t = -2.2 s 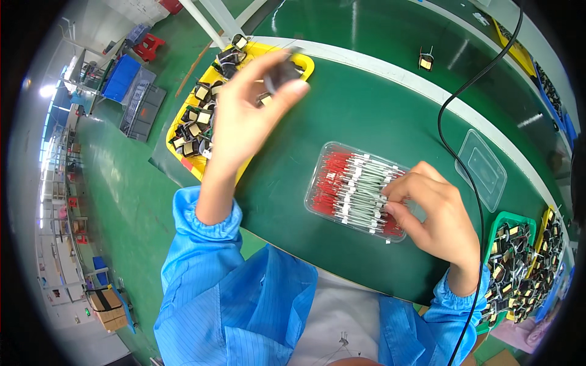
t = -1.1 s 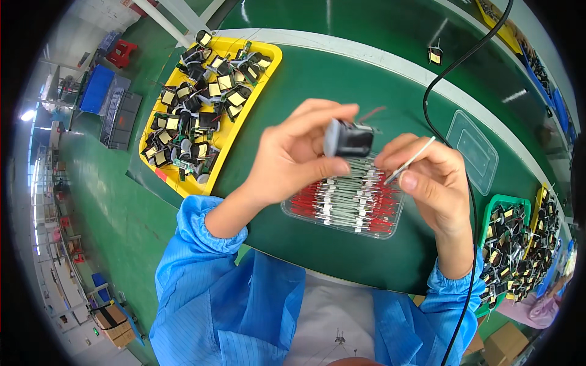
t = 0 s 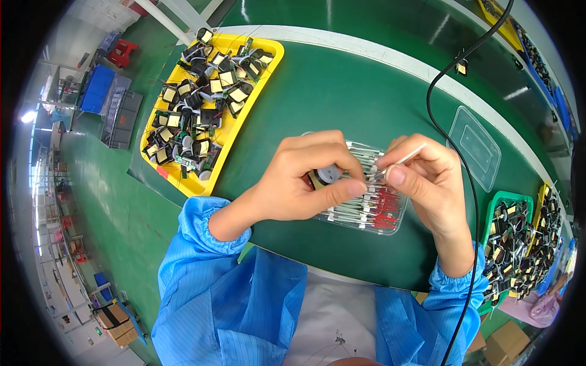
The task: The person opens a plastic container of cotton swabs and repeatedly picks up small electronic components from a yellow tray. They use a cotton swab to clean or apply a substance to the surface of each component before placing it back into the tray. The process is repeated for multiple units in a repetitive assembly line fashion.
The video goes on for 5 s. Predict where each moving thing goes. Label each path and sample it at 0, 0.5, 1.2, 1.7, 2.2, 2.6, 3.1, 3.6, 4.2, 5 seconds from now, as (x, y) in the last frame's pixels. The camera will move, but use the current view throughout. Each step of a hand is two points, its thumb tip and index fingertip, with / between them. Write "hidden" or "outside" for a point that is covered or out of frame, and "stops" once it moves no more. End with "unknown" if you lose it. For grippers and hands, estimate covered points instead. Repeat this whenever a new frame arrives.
black electronic module with grey cap: (327, 175) (332, 187) (333, 191) (326, 209) (332, 163) (346, 164) (352, 184) (351, 184) (347, 182) (348, 178)
thin white stick with red wire leads: (401, 161) (394, 162) (395, 167) (395, 187) (449, 158) (460, 157) (432, 183) (427, 191) (418, 212) (420, 207)
left hand: (361, 190)/(358, 179) (366, 198)/(369, 189) (368, 212)/(369, 201) (355, 238)/(350, 234) (335, 158)/(347, 134) (355, 201)/(363, 149) (357, 211)/(364, 171) (357, 211)/(363, 171) (356, 210)/(361, 167) (356, 207)/(362, 163)
right hand: (387, 176)/(388, 167) (379, 181)/(385, 170) (382, 184)/(384, 175) (379, 207)/(376, 198) (427, 177)/(427, 152) (436, 174)/(437, 147) (400, 196)/(413, 171) (396, 197)/(411, 175) (382, 209)/(405, 187) (384, 207)/(405, 185)

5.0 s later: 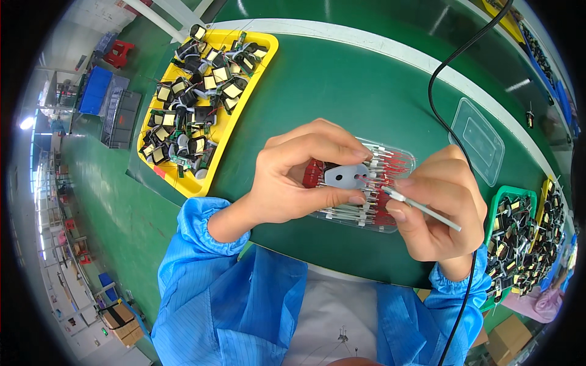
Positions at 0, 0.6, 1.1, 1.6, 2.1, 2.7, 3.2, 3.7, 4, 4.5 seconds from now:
black electronic module with grey cap: (345, 176) (347, 173) (354, 166) (347, 182) (347, 176) (346, 177) (346, 160) (351, 160) (334, 67) (347, 10)
thin white stick with red wire leads: (421, 208) (418, 204) (400, 171) (398, 187) (397, 184) (395, 176) (394, 156) (394, 152) (364, 58) (360, 1)
left hand: (355, 205)/(360, 160) (355, 205)/(362, 158) (360, 199)/(364, 146) (354, 220)/(348, 167) (358, 208)/(341, 164) (364, 199)/(344, 162) (361, 188)/(343, 150) (364, 180)/(348, 150) (341, 69)/(335, 68) (362, 7)/(335, 6)
right hand: (383, 207)/(405, 184) (380, 198)/(399, 181) (377, 175)/(384, 160) (373, 192)/(377, 180) (362, 185)/(377, 173) (363, 175)/(376, 169) (366, 169)/(377, 159) (368, 159)/(377, 153) (417, 126)/(407, 125) (397, 143)/(401, 147)

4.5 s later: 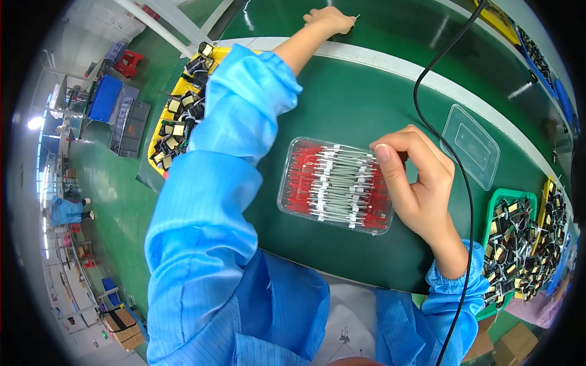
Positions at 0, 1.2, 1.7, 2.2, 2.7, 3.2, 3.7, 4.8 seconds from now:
black electronic module with grey cap: (344, 26) (366, 33) stops
thin white stick with red wire leads: (356, 16) (376, 25) (376, 25) (376, 25) hidden hidden hidden hidden
black electronic module with grey cap: hidden (213, 132) (324, 137) (337, 159) (314, 136) (306, 165) (318, 193) (331, 181)
thin white stick with red wire leads: hidden hidden (374, 159) (376, 155) (400, 147) (394, 162) (377, 176) (418, 174)
left hand: (359, 22)/(334, 22) (218, 134)/(207, 126) (300, 124)/(293, 128) (347, 173)/(342, 139) (303, 140)/(334, 111) (331, 181)/(336, 171) (348, 212)/(346, 204) (341, 211)/(348, 167)
right hand: (379, 147)/(384, 150) (360, 203)/(358, 196) (372, 183)/(366, 161) (377, 167)/(368, 156) (393, 162)/(388, 144) (382, 182)/(382, 161) (362, 198)/(363, 177) (398, 185)/(411, 164)

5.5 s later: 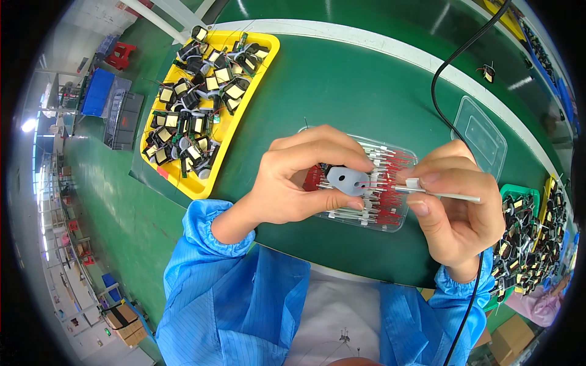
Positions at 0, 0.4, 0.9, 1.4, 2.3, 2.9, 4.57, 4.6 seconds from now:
black electronic module with grey cap: (346, 179) (346, 182) (342, 171) (341, 174) (340, 168) (338, 167) (347, 181) (347, 181)
thin white stick with red wire leads: (436, 193) (435, 192) (417, 211) (412, 216) (404, 222) (402, 223) (395, 185) (394, 186)
left hand: (356, 213)/(364, 167) (355, 214)/(363, 170) (357, 197)/(362, 157) (355, 203)/(359, 160) (354, 199)/(356, 153) (354, 199)/(356, 153) (360, 209)/(359, 168) (360, 210)/(359, 169)
right hand: (410, 200)/(430, 181) (407, 200)/(428, 179) (387, 208)/(417, 191) (381, 211)/(412, 196) (377, 214)/(401, 208) (377, 216)/(401, 211) (373, 188)/(379, 177) (372, 190)/(378, 179)

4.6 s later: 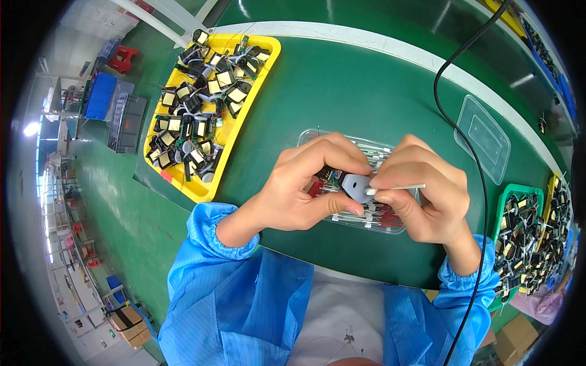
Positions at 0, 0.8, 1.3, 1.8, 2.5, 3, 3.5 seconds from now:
black electronic module with grey cap: (349, 184) (346, 183) (350, 166) (350, 169) (349, 177) (348, 173) (344, 169)
thin white stick with red wire leads: (396, 188) (391, 191) (389, 164) (385, 149) (388, 164) stops
left hand: (362, 213)/(361, 172) (364, 206)/(359, 168) (362, 195)/(357, 152) (344, 172)/(357, 160) (347, 187)/(359, 172) (354, 190)/(357, 166) (354, 190)/(350, 158)
right hand: (374, 193)/(380, 182) (366, 190)/(378, 180) (377, 177)/(389, 160) (378, 179)/(385, 168) (376, 193)/(381, 181) (371, 198)/(379, 179) (365, 190)/(377, 174)

